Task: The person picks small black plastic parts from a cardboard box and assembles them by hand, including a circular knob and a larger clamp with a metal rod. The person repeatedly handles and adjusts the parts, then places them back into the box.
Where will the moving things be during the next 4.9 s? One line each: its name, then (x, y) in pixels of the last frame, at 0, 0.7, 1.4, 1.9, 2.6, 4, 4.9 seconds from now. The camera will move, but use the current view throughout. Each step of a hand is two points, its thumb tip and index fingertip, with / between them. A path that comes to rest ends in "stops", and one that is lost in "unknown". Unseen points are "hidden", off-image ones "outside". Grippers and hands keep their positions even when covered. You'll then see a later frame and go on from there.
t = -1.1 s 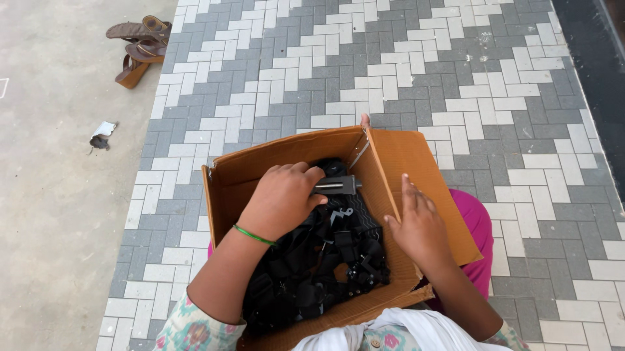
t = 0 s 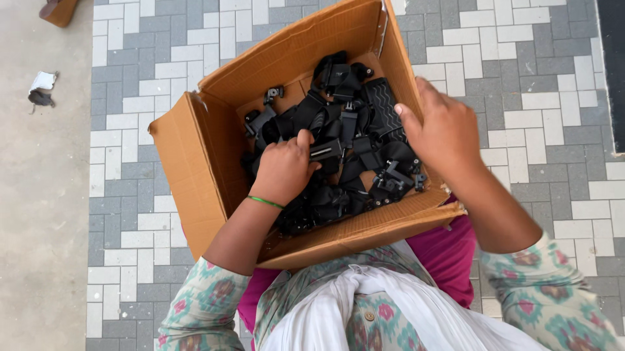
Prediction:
black clamp with metal rod: (325, 150) (341, 133) (351, 164) (344, 128) (336, 144) (344, 153) hidden
black circular knob: hidden (310, 150) (312, 158) (308, 152) (301, 144) (297, 141) (300, 138)
open cardboard box: (312, 141) (329, 155) stops
left hand: (320, 167)/(306, 144) (337, 152)/(315, 127) (324, 161)/(343, 125) (316, 138)/(327, 115) (324, 164)/(327, 107) (324, 145)/(307, 105) (314, 143)/(305, 111)
right hand: (397, 104)/(416, 71) (354, 101)/(372, 120) (377, 126)/(383, 136) (351, 91)/(371, 127) (350, 134)/(368, 124) (337, 136)/(342, 133) (368, 149)/(376, 138)

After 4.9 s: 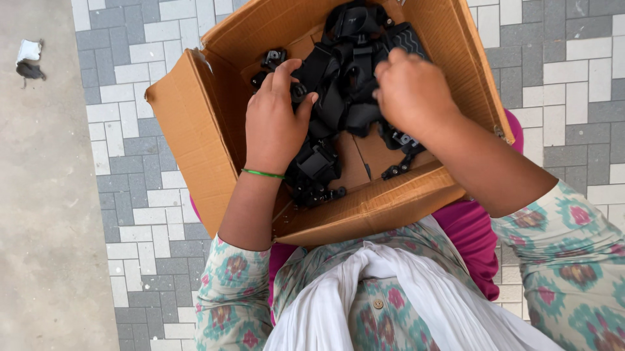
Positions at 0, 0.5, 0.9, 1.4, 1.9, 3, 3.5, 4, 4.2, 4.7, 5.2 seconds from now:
black clamp with metal rod: hidden hidden hidden hidden hidden (354, 94) (347, 95) (375, 60) (370, 66) (369, 65) (381, 42)
bundle of black straps: (347, 78) (337, 84) (346, 80) (339, 79) (346, 76) (365, 45) stops
left hand: (314, 96)/(298, 59) (307, 159)/(325, 116) (310, 123)/(298, 99) (310, 121)/(307, 112) (314, 153)/(316, 146) (335, 105)/(333, 93) (340, 107)/(325, 63) (333, 143)/(321, 138) (333, 134)/(322, 131) (329, 133)/(328, 127) (347, 154)/(345, 133)
right hand: (379, 96)/(387, 81) (388, 76)/(368, 61) (376, 140)/(358, 130) (381, 88)/(366, 79) (420, 37)/(401, 33) (348, 111)/(335, 87) (346, 106)/(336, 88) (375, 69)/(366, 58) (371, 71)/(359, 67) (368, 72)/(356, 67) (385, 45)/(374, 37)

